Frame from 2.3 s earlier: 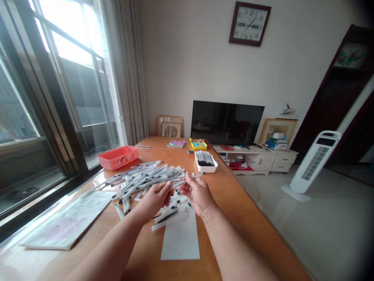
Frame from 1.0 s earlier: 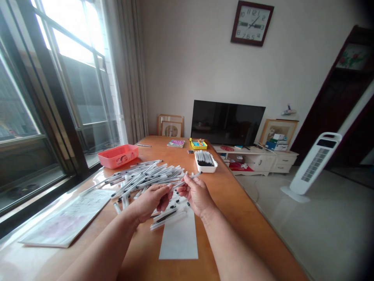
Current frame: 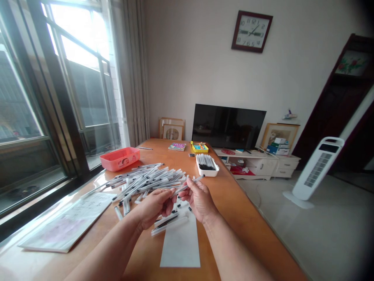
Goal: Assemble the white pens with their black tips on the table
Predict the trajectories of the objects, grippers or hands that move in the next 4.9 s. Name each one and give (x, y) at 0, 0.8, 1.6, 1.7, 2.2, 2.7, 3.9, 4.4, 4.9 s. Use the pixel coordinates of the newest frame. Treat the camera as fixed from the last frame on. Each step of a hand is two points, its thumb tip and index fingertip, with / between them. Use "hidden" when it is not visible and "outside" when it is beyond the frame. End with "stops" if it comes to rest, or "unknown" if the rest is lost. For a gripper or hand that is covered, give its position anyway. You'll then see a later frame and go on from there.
white pen: hidden hidden hidden (167, 188) (170, 189) (172, 193) (174, 186) stops
left hand: (175, 188)/(175, 203) (183, 196)/(181, 203) unknown
right hand: (189, 179)/(185, 184) (192, 177)/(188, 185) (192, 177)/(189, 185) (192, 177)/(189, 185) (169, 196)/(168, 205) (175, 191)/(173, 201) (184, 185)/(185, 189) (186, 185)/(187, 187) (190, 184)/(191, 185)

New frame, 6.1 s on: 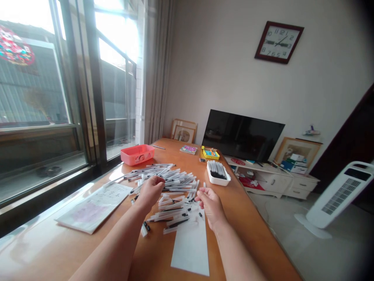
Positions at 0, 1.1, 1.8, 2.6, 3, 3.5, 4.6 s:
white pen: (205, 186) (204, 183) (194, 191) (206, 190) (206, 189) (206, 188) (202, 190)
left hand: (165, 185)/(166, 184) (167, 196)/(170, 195) (175, 180)/(175, 178) (190, 193)/(189, 198) (188, 188)/(185, 203) (191, 194)/(189, 200) (180, 188)/(177, 193)
right hand: (202, 191)/(202, 191) (209, 195)/(211, 200) (202, 191)/(203, 194) (202, 186)/(198, 190) (201, 186)/(197, 189) (201, 186)/(197, 190) (207, 185)/(204, 190)

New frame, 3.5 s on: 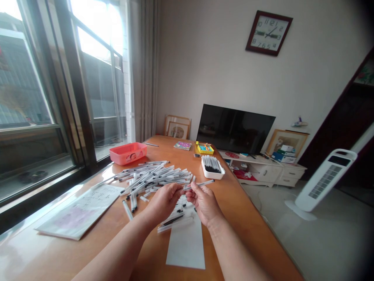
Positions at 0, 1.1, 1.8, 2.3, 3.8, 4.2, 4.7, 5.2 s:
white pen: hidden (172, 188) (176, 194) (180, 184) stops
left hand: (184, 191)/(182, 197) (172, 186)/(169, 191) (175, 181)/(179, 181) (167, 175)/(168, 177) (169, 177)/(166, 192) stops
right hand: (194, 182)/(190, 187) (200, 180)/(197, 186) (174, 206)/(174, 210) (192, 184)/(187, 194) (194, 185)/(194, 188) (195, 185)/(195, 187) stops

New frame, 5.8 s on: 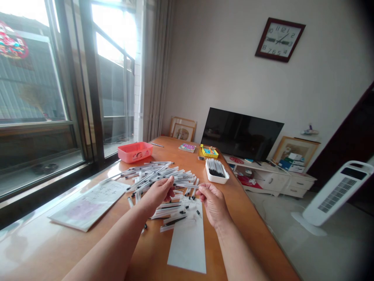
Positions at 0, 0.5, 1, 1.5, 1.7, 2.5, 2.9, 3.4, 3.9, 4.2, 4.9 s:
white pen: (187, 186) (188, 186) (197, 190) (193, 190) (195, 188) (200, 188) (200, 188) (184, 191) (183, 193) (179, 190) (184, 191)
left hand: (176, 179)/(174, 191) (173, 180)/(169, 192) (167, 191)/(167, 193) (165, 191)/(166, 193) (164, 190)/(166, 191) (169, 196)/(174, 196) (170, 196)/(174, 196) (170, 175)/(172, 176) (175, 178)/(179, 180) (176, 176)/(176, 183) (172, 177)/(171, 176)
right hand: (201, 187)/(201, 188) (204, 186)/(205, 189) (206, 183)/(207, 189) (203, 186)/(203, 189) (197, 191)/(197, 189) (200, 195)/(201, 199) (202, 198)/(204, 199) (191, 197)/(192, 201) (186, 192)/(181, 202) (182, 193)/(181, 204) (187, 196)/(186, 200)

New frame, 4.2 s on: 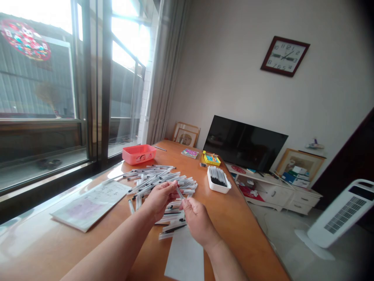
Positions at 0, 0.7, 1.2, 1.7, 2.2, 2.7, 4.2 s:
white pen: (182, 197) (186, 197) (189, 198) (201, 195) stops
left hand: (179, 182)/(179, 188) (175, 183)/(174, 181) (184, 191)/(185, 195) (187, 190)/(190, 198) (189, 196)/(184, 202) (186, 191)/(183, 201) (185, 191)/(182, 201)
right hand: (185, 200)/(182, 211) (189, 203)/(187, 207) (189, 201)/(188, 205) (203, 192)/(202, 197) (203, 192)/(201, 195) (202, 192)/(200, 193) (201, 192)/(199, 192)

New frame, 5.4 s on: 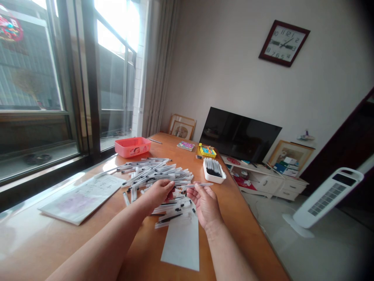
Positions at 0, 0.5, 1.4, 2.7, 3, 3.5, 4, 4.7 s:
white pen: (198, 186) (199, 184) (190, 197) hidden hidden hidden hidden hidden
white pen: hidden hidden hidden hidden hidden (178, 189) (186, 187) (192, 190)
left hand: (178, 181)/(173, 193) (165, 185)/(164, 187) (171, 196)/(176, 195) (166, 188)/(170, 187) (166, 189)/(169, 188) (166, 191)/(169, 191) (174, 185)/(175, 187) (188, 191)/(184, 199)
right hand: (197, 183)/(196, 184) (201, 182)/(200, 183) (198, 192)/(199, 190) (199, 195)/(194, 191) (198, 194)/(194, 192) (198, 194)/(195, 192) (199, 185)/(197, 190) (198, 182)/(196, 188)

